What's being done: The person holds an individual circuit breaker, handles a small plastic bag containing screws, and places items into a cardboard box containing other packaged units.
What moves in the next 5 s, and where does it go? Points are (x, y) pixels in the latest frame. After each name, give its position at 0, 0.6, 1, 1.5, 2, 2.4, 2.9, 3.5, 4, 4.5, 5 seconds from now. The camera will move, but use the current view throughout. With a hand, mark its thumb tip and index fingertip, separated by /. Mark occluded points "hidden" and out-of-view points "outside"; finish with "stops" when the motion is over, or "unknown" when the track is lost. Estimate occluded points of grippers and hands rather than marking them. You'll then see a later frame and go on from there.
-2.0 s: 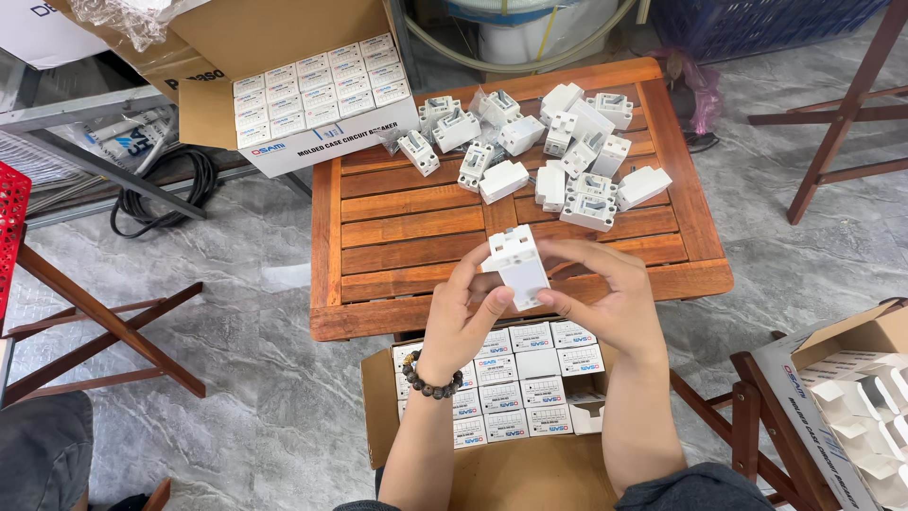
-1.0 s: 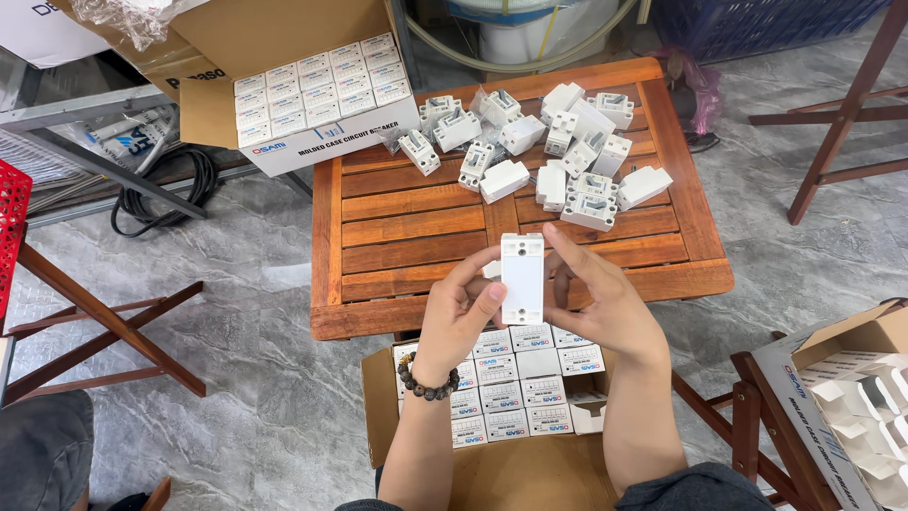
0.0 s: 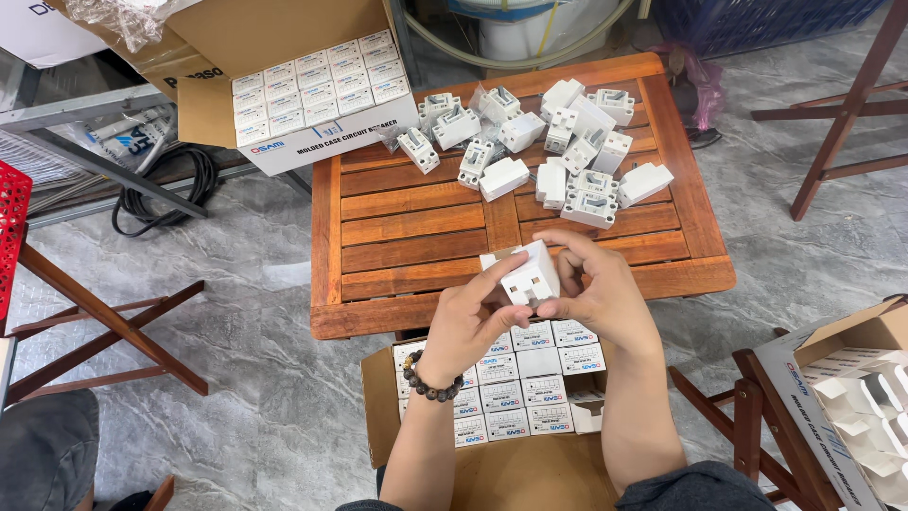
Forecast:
white circuit breaker: (529, 275) (504, 274) (509, 273) (521, 281) (537, 285) (534, 282) (502, 255) (507, 246) (508, 244) stops
small white printed cardboard box: (491, 263) (491, 263) (491, 263) (491, 263) (491, 263) (491, 263) (491, 263) (502, 278) (506, 278) (509, 271) (501, 284)
left hand: (531, 310)/(526, 254) (485, 286)/(488, 250) (488, 278)/(488, 248) (489, 290)/(480, 239) (511, 315)/(492, 252) (516, 311)/(496, 259) (483, 281)/(458, 245) (489, 269)/(469, 241) (486, 263)/(469, 239) (474, 257)/(462, 234) (480, 252)/(473, 234)
right hand: (530, 317)/(536, 242) (519, 329)/(520, 259) (522, 314)/(527, 270) (542, 310)/(545, 275) (579, 283)/(557, 281) (577, 261)/(552, 270) (545, 245)/(526, 235) (509, 273)/(512, 245) (510, 278)/(517, 241) (513, 283)/(516, 275) (500, 300)/(499, 295)

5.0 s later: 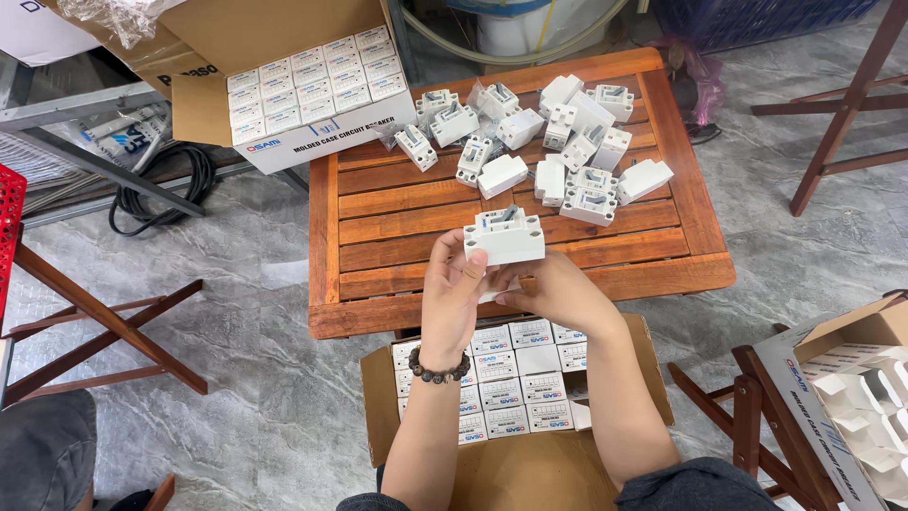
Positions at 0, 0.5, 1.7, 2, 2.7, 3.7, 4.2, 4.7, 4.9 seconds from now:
white circuit breaker: (504, 237) (478, 236) (479, 260) (482, 264) (483, 266) (499, 268) stops
small clear bag of screws: hidden hidden hidden hidden hidden hidden hidden (516, 176) (515, 224)
left hand: (479, 252)/(471, 233) (467, 248)/(448, 228) (481, 272)/(479, 239) (482, 276)/(484, 248) (485, 289)/(483, 254) (498, 297)/(495, 261) (500, 294)/(497, 258) (495, 283)/(492, 249) (488, 266)/(486, 239)
right hand: (498, 299)/(498, 295) (507, 255)/(510, 271) (505, 295)/(505, 245) (504, 294)/(504, 263) (499, 287)/(496, 259) (497, 138)/(485, 126) (494, 136)/(497, 136) (523, 170)/(516, 175) (513, 224)/(511, 224)

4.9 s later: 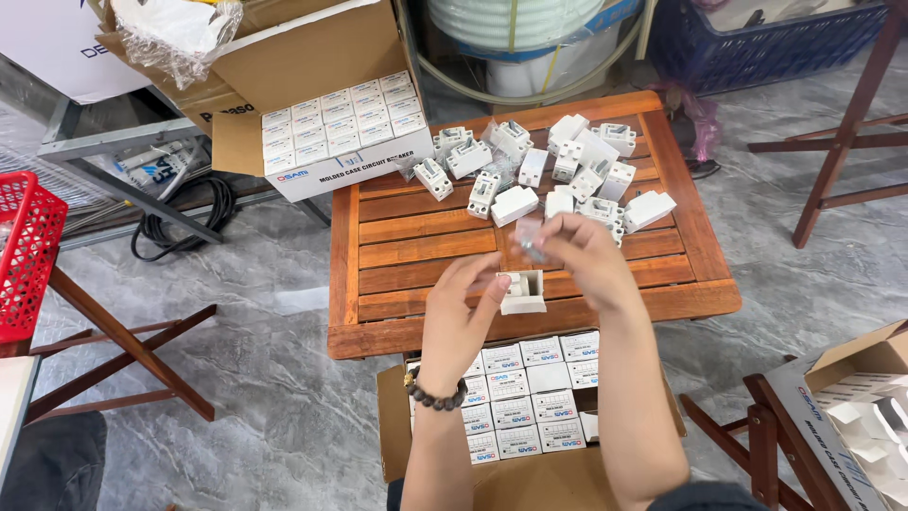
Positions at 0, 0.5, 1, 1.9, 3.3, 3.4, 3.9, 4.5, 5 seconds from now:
small clear bag of screws: (529, 240) (543, 272) (537, 282) (524, 286) (506, 282) (506, 283) (513, 282) (511, 288) (513, 292)
left hand: (506, 276)/(503, 253) (534, 283)/(528, 264) (535, 298)/(535, 280) (514, 282)/(514, 275) (485, 278)/(487, 281) (489, 284)/(499, 282) (511, 297)/(509, 283) (502, 290)/(503, 269) (499, 289)/(503, 276)
right hand: (527, 240)/(526, 240) (527, 288)/(548, 270) (533, 285)/(539, 254) (503, 316)/(510, 253) (514, 310)/(522, 260) (518, 308)/(527, 263) (521, 296)/(536, 261) (513, 293)/(517, 275) (524, 279)/(523, 274)

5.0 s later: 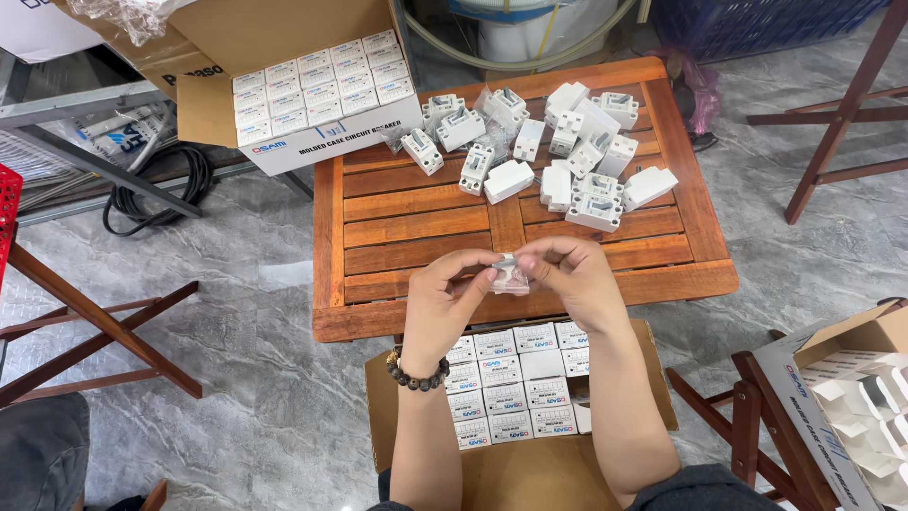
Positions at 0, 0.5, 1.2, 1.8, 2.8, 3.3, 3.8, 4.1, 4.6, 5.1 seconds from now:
small white printed cardboard box: (511, 285) (511, 285) (511, 285) (511, 285) (528, 261) (520, 260) (515, 258) (518, 259) stops
small clear bag of screws: (508, 273) (505, 267) (505, 265) (521, 253) (530, 262) hidden hidden hidden hidden hidden
left hand: (494, 270)/(498, 256) (491, 268)/(495, 250) (493, 266)/(494, 254) (511, 254)/(510, 240) (494, 248)/(504, 233) (490, 260)/(504, 247) (505, 265)/(503, 239) (498, 250)/(506, 243) (500, 244)/(507, 244) (510, 250)/(513, 240)
right hand: (520, 258)/(518, 253) (513, 260)/(515, 252) (515, 256)/(514, 247) (534, 242)/(540, 235) (548, 258)/(543, 243) (541, 268)/(527, 254) (519, 283)/(518, 246) (532, 249)/(525, 244) (532, 249)/(526, 245) (531, 252)/(534, 231)

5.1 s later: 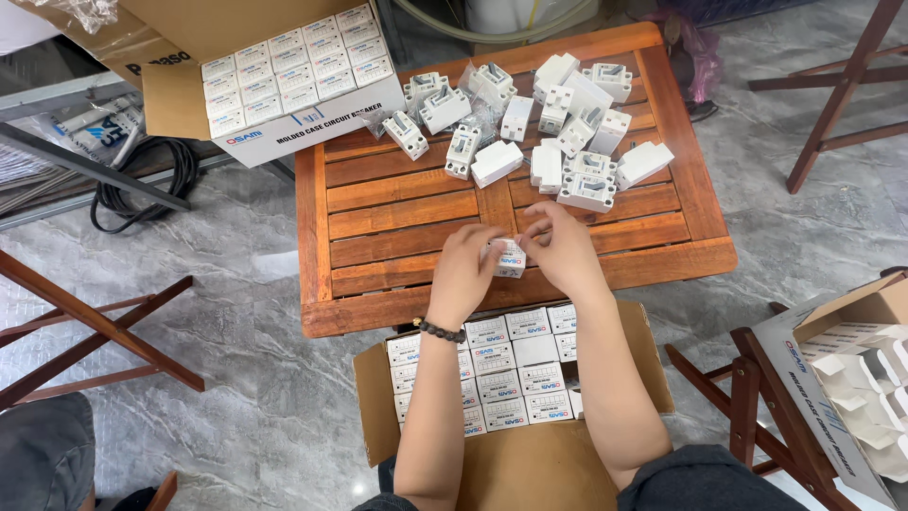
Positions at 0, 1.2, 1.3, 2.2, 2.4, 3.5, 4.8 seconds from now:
small white printed cardboard box: (508, 257) (609, 357) (606, 360) (590, 366) (583, 359) (592, 405) (592, 405)
small white printed cardboard box: (576, 403) (576, 403) (576, 403) (576, 403) (576, 403) (506, 238) (490, 232)
left hand: (501, 239)/(504, 229) (605, 372)/(615, 340) (601, 376)/(613, 346) (582, 381)/(606, 350) (591, 378)/(592, 352) (486, 250)/(490, 244) (463, 171)/(441, 158)
right hand: (524, 240)/(526, 217) (644, 261)/(650, 241) (644, 263)/(647, 241) (608, 315)/(614, 287) (594, 379)/(589, 335) (579, 348)/(585, 282) (571, 266)/(579, 220)

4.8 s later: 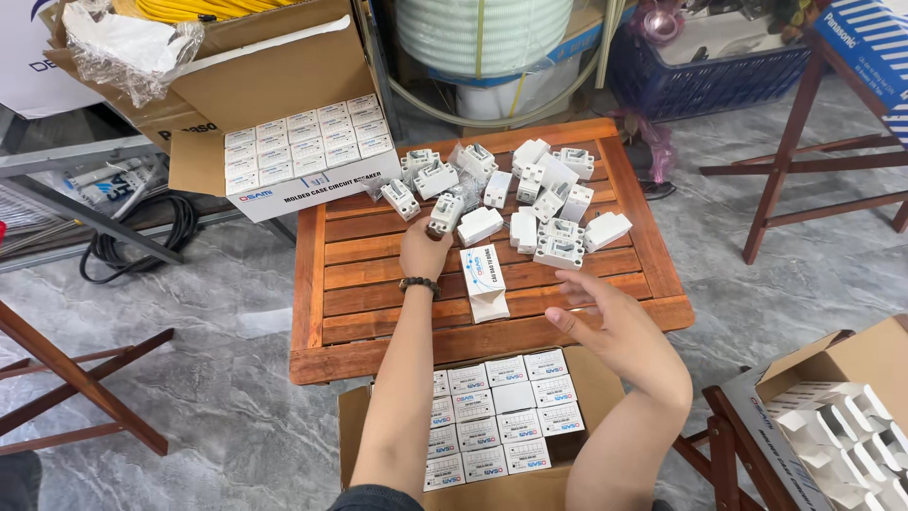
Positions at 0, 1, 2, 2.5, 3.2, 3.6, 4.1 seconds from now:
white circuit breaker: (444, 214) (502, 310) (473, 313) (475, 315) (500, 305) stops
left hand: (453, 233)/(434, 222) (485, 344)/(477, 292) (509, 322)/(465, 270) (485, 310)/(465, 286) (463, 348)/(478, 267) (496, 333)/(493, 272) (494, 326)/(491, 272)
right hand: (546, 313)/(553, 275) (477, 334)/(499, 265) (552, 343)/(470, 283) (530, 334)/(464, 289) (470, 304)/(496, 281) (506, 285)/(496, 281) (511, 288)/(492, 285)

